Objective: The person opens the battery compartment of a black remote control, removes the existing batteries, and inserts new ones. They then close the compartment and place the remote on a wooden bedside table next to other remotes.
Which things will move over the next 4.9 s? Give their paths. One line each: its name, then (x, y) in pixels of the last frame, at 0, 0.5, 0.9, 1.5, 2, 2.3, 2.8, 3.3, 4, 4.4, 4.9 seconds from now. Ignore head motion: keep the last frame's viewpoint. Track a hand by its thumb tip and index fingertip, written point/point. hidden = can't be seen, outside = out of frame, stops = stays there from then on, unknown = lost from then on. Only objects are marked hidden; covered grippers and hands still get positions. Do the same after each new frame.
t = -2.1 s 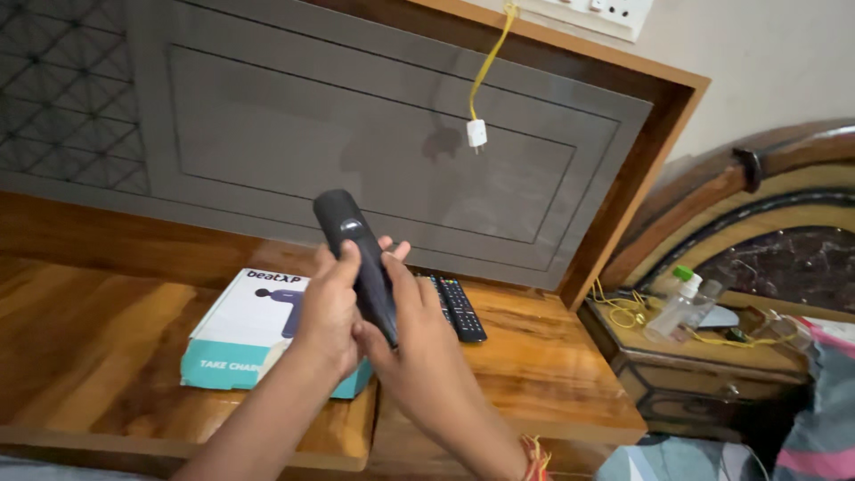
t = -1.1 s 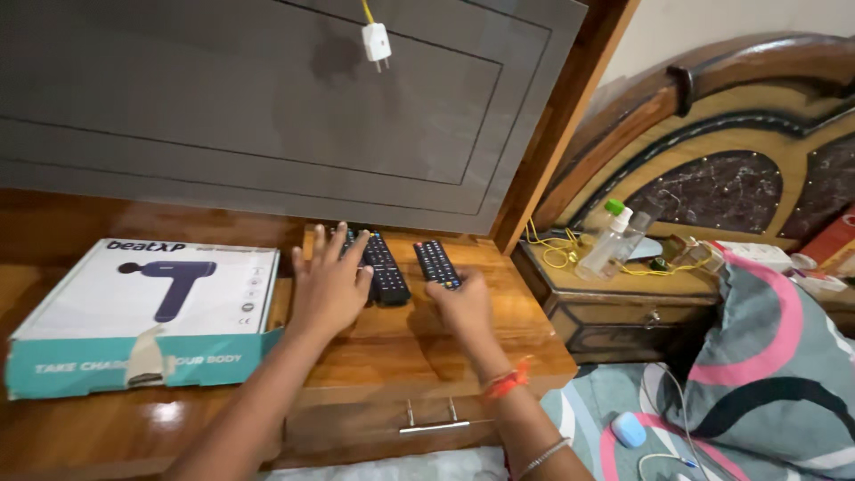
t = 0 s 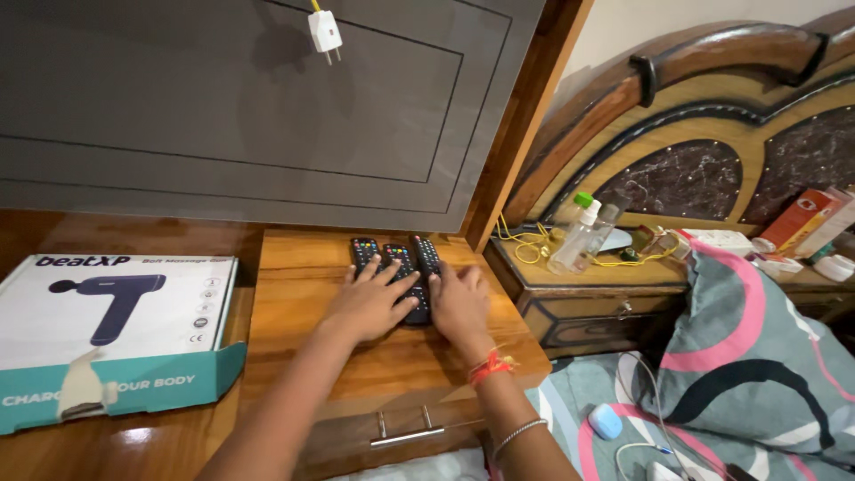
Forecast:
black remote control with rounded end: (429, 262) (432, 263) (439, 269) (449, 285) (441, 284) (441, 284) (441, 284) (443, 272) (463, 287) stops
glossy black remote control: (367, 265) (367, 263) (366, 261) (376, 288) (368, 281) (368, 281) (368, 281) (380, 275) (388, 280) (385, 282) (381, 286)
left hand: (414, 299)/(414, 272) (391, 294)/(387, 271) (383, 295)/(393, 262) (351, 283)/(372, 244) (212, 319)/(204, 225) (138, 336)/(113, 244) (250, 335)/(260, 273) (382, 315)/(386, 272) (366, 324)/(381, 285) (375, 325)/(382, 294) (356, 312)/(361, 304)
right hand: (429, 279)/(436, 262) (406, 296)/(420, 275) (393, 318)/(401, 277) (382, 309)/(384, 248) (297, 302)/(292, 240) (207, 323)/(167, 264) (367, 277)/(382, 247) (425, 297)/(430, 275) (402, 319)/(414, 298) (412, 311)/(416, 299) (365, 327)/(378, 297)

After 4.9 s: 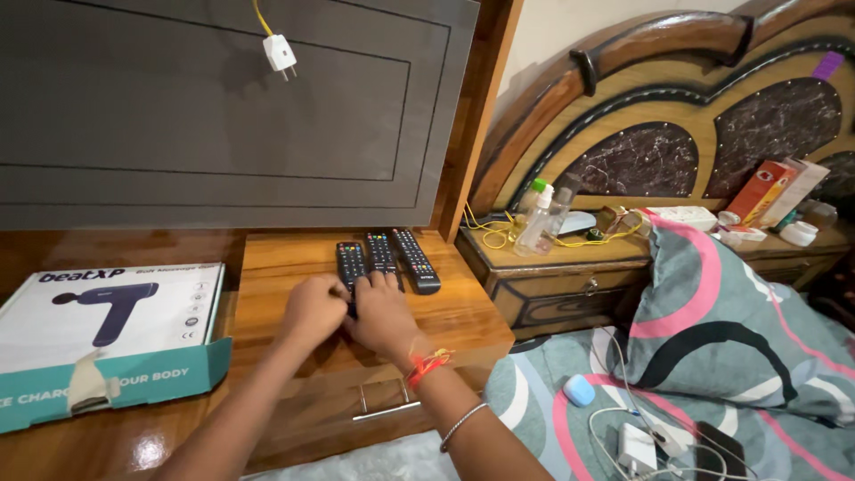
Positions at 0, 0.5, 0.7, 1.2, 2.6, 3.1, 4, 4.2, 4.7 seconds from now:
glossy black remote control: (353, 271) (319, 266) (294, 250) (277, 241) (226, 218) (212, 220) (165, 208) (170, 210) (183, 208)
black battery cover: hidden hidden hidden hidden (317, 214) (311, 203) (353, 181) (313, 198) (332, 187)
left hand: (339, 302)/(345, 295) (307, 257)/(328, 269) (280, 233)/(303, 228) (266, 222)/(288, 212) (264, 222)/(234, 192) (257, 215)/(222, 195) (207, 202)/(190, 186) (227, 206)/(200, 186) (223, 203)/(196, 185)
right hand: (348, 315)/(358, 286) (352, 270)/(350, 277) (337, 261)/(331, 273) (314, 258)/(310, 264) (332, 208)/(354, 206) (326, 197)/(346, 201) (363, 177)/(382, 172) (327, 189)/(343, 175) (346, 184)/(359, 164)

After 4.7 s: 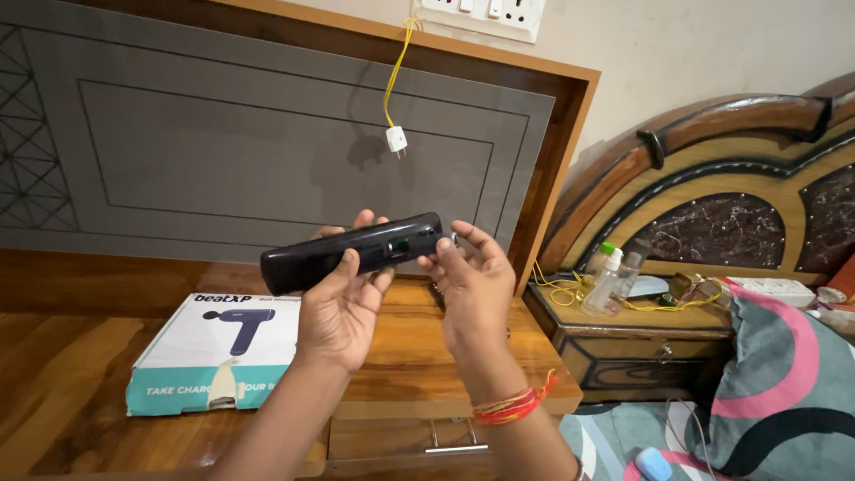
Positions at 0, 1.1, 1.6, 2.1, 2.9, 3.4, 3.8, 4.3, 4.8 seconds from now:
glossy black remote control: (353, 253) (363, 256) (371, 274) (407, 325) (423, 316) (441, 318) (455, 311) (452, 312) (407, 309)
black remote control with white sticker: (454, 303) (454, 303) (454, 306) (454, 308) (468, 302) (460, 300) (463, 299) (474, 303) (447, 306)
black battery cover: (430, 242) (413, 253) hidden hidden hidden hidden hidden hidden hidden
left hand: (355, 250)/(336, 235) (362, 250)/(347, 235) (370, 263)/(372, 262) (420, 333)/(400, 328) (427, 341)/(412, 314) (460, 360)/(430, 312) (450, 336)/(450, 320) (449, 337)/(440, 325) (408, 343)/(392, 310)
right hand: (443, 240)/(453, 225) (429, 244)/(438, 231) (418, 275)/(429, 279) (453, 343)/(464, 329) (461, 333)/(481, 319) (464, 321)/(477, 307) (465, 320)/(481, 304) (478, 327)/(492, 309) (448, 329)/(463, 310)

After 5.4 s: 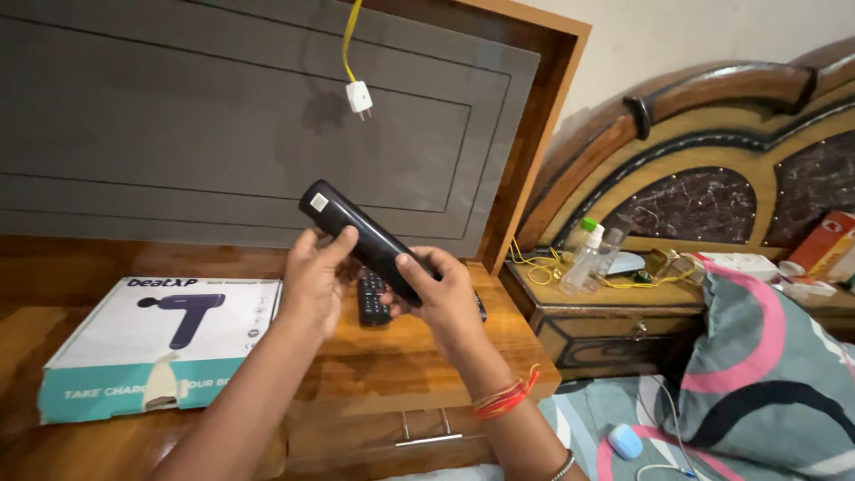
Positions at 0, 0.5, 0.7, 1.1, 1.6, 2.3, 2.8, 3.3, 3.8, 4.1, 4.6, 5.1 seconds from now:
black remote control with white sticker: (370, 243) (339, 237) (334, 233) (308, 220) (307, 223) (351, 259) (376, 243) (381, 237) (386, 277) (376, 282) (368, 302) (356, 309)
black battery cover: hidden hidden hidden (369, 254) (370, 251) (395, 229) (394, 228) (392, 226) (390, 225) (369, 231) (349, 234) (329, 238)
left hand: (353, 227)/(348, 222) (328, 219)/(314, 206) (321, 214)/(307, 197) (293, 210)/(268, 194) (291, 213)/(264, 195) (326, 302)/(337, 256) (366, 307)/(362, 251) (378, 296)/(368, 240) (345, 248)/(354, 219) (329, 261)/(359, 209) (325, 268)/(351, 230) (345, 243)/(326, 227)
right hand: (401, 260)/(396, 256) (371, 265)/(368, 259) (370, 263)/(365, 254) (381, 258)/(366, 236) (383, 247)/(371, 238) (411, 224)/(426, 199) (406, 203)/(436, 193) (405, 198)/(435, 193) (364, 234)/(376, 213) (352, 262)/(364, 214) (340, 279)/(353, 233) (356, 276)/(357, 228)

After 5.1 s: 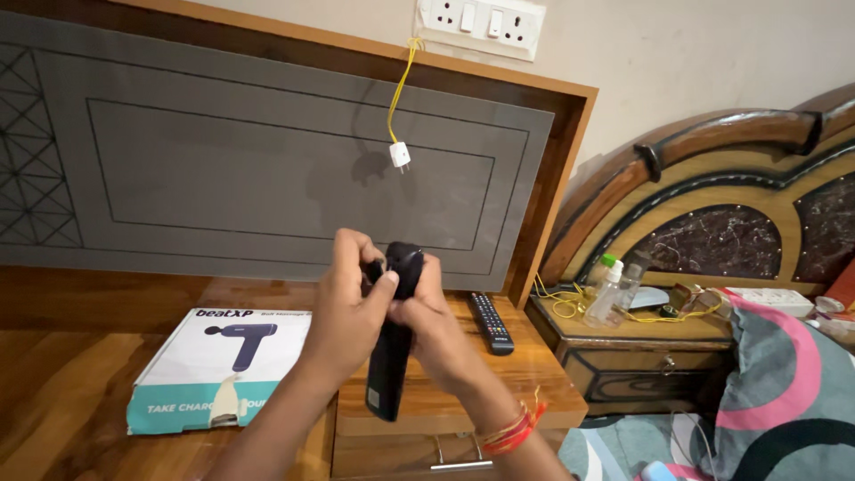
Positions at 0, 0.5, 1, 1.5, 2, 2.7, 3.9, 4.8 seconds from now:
black remote control with white sticker: (394, 331) (410, 306) (398, 306) (404, 305) (395, 315) (402, 308) (401, 308) (405, 261)
black battery cover: (373, 270) hidden hidden hidden (343, 279) (339, 270) hidden hidden
left hand: (386, 274)/(371, 260) (399, 282)/(381, 262) (415, 326)/(410, 317) (404, 298)/(410, 312) (385, 280)/(368, 242) (386, 267)/(359, 231) (386, 278)/(396, 267) (414, 316)/(392, 269)
right hand: (394, 303)/(395, 261) (442, 257)/(422, 243) (424, 276)/(432, 231) (415, 278)/(405, 269) (397, 286)/(393, 266) (402, 270)/(398, 260) (407, 264)/(399, 253) (426, 264)/(422, 225)

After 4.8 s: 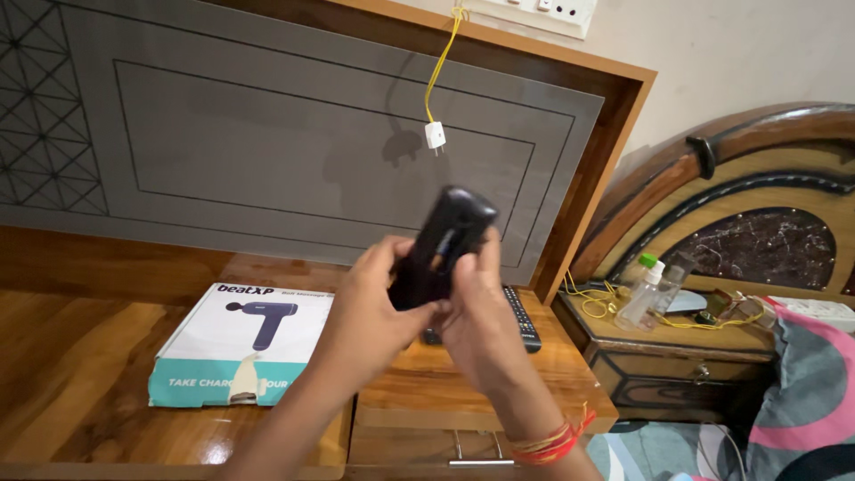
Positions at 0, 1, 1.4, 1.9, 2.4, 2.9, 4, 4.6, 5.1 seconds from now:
black remote control with white sticker: (440, 251) (409, 303) (413, 307) (413, 302) (410, 288) (400, 311) (374, 272) (370, 236) (281, 288)
black battery cover: hidden (339, 268) (332, 257) (339, 257) hidden hidden (280, 250) (297, 272) hidden
left hand: (446, 309)/(425, 258) (390, 258)/(365, 240) (391, 265)/(385, 247) (393, 268)/(390, 243) (371, 280)/(395, 224) (370, 282)/(386, 247) (331, 231)/(310, 211) (244, 230)/(298, 217) (199, 226)/(259, 214)
right hand: (464, 256)/(460, 214) (389, 281)/(398, 235) (393, 286)/(408, 237) (395, 301)/(415, 228) (398, 288)/(424, 210) (388, 308)/(403, 236) (420, 314)/(423, 279) (378, 292)/(385, 246) (325, 337)/(345, 276)

